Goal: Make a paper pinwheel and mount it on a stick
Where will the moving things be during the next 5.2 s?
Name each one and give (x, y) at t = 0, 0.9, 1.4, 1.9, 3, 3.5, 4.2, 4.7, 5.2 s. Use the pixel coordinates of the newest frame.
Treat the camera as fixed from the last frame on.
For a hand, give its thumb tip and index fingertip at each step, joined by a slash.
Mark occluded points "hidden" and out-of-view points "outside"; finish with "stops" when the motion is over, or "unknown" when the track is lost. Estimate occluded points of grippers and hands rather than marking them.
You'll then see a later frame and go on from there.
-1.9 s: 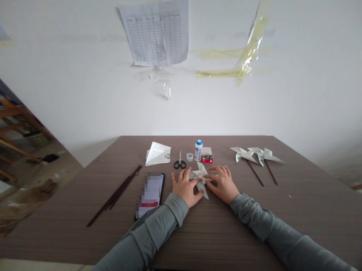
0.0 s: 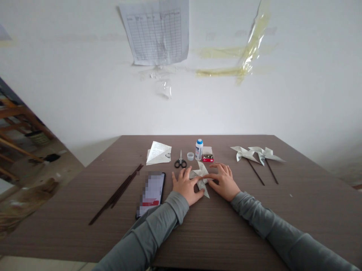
left hand: (202, 192)/(203, 179) (202, 192)/(201, 177) (202, 192)/(201, 176) (201, 192)/(202, 177) (204, 193)/(200, 176) (191, 187)/(193, 174) stops
right hand: (207, 179)/(202, 179) (206, 178)/(202, 179) (205, 178)/(202, 178) (205, 178)/(202, 178) (209, 174)/(203, 171) (218, 162)/(213, 162) (211, 155)/(208, 157) (207, 157)/(207, 155) (208, 156)/(208, 156)

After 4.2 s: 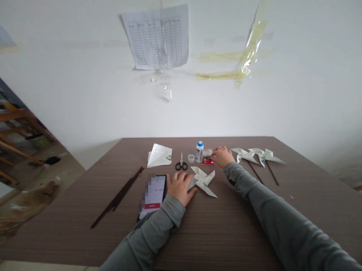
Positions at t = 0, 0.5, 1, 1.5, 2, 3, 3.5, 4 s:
small metal thumbtack: hidden hidden hidden hidden hidden hidden (212, 157) (209, 178)
left hand: (192, 189)/(195, 176) (192, 189)/(193, 175) (192, 189)/(193, 175) (192, 189)/(194, 176) (192, 188)/(194, 176) (192, 187)/(195, 176) (193, 186)/(196, 177) (197, 183)/(202, 181)
right hand: (212, 157)/(209, 159) (208, 158)/(208, 157) (209, 158)/(208, 157) (210, 158)/(208, 157) (209, 158)/(209, 159) (211, 156)/(209, 159) (211, 157)/(210, 160) (208, 177)/(210, 180)

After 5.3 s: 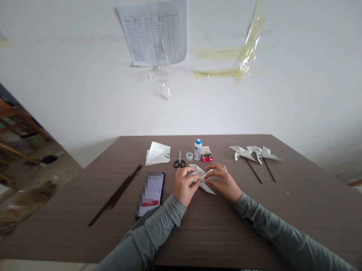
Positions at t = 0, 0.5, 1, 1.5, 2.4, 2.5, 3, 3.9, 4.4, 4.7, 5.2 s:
white paper pinwheel: (201, 179) (201, 179) (201, 179) (201, 179) (201, 179) (202, 178) (204, 175) (205, 174) (205, 173) (205, 174) (205, 176)
left hand: (197, 179)/(200, 180) (198, 179)/(200, 180) (197, 178)/(200, 179) (195, 176)/(198, 177) (194, 176)/(193, 177) (194, 175)/(194, 175) (196, 174)/(198, 172) (199, 177)/(199, 177) (199, 177)/(200, 178) stops
right hand: (203, 180)/(203, 180) (201, 180)/(202, 181) (200, 180)/(201, 181) (202, 178)/(203, 180) (205, 177)/(208, 179) (205, 176)/(208, 178) (204, 179)/(207, 179) (206, 177)/(206, 179) (205, 176)/(209, 171) (207, 176)/(205, 164) (204, 178)/(205, 175)

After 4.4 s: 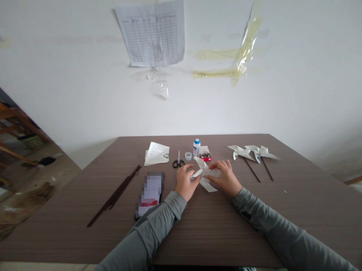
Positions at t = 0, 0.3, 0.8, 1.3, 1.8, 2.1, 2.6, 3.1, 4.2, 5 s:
right hand: (203, 175)/(207, 171) (205, 176)/(204, 163) (203, 178)/(203, 174) (203, 178)/(203, 175) (202, 177)/(204, 176) (202, 177)/(203, 176) (203, 177)/(203, 175) (203, 178)/(202, 174) (206, 177)/(202, 169) (206, 172)/(202, 167)

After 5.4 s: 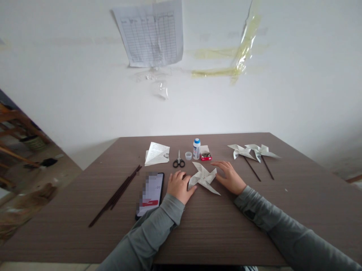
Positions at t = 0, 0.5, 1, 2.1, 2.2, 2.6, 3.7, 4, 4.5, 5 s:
thin dark brown stick: (131, 180) (131, 180) (131, 180) (136, 174) (136, 174) (136, 174) (136, 175) (136, 174) (168, 177) (181, 181)
left hand: (193, 187)/(193, 180) (193, 187)/(193, 180) (183, 179)/(184, 174) (140, 168)/(144, 169) (139, 167)/(143, 168) (139, 169)/(144, 171) (139, 172)/(141, 173) (141, 169)/(144, 171) (171, 172)/(174, 173) (182, 174)/(186, 174)
right hand: (215, 175)/(208, 166) (217, 182)/(209, 168) stops

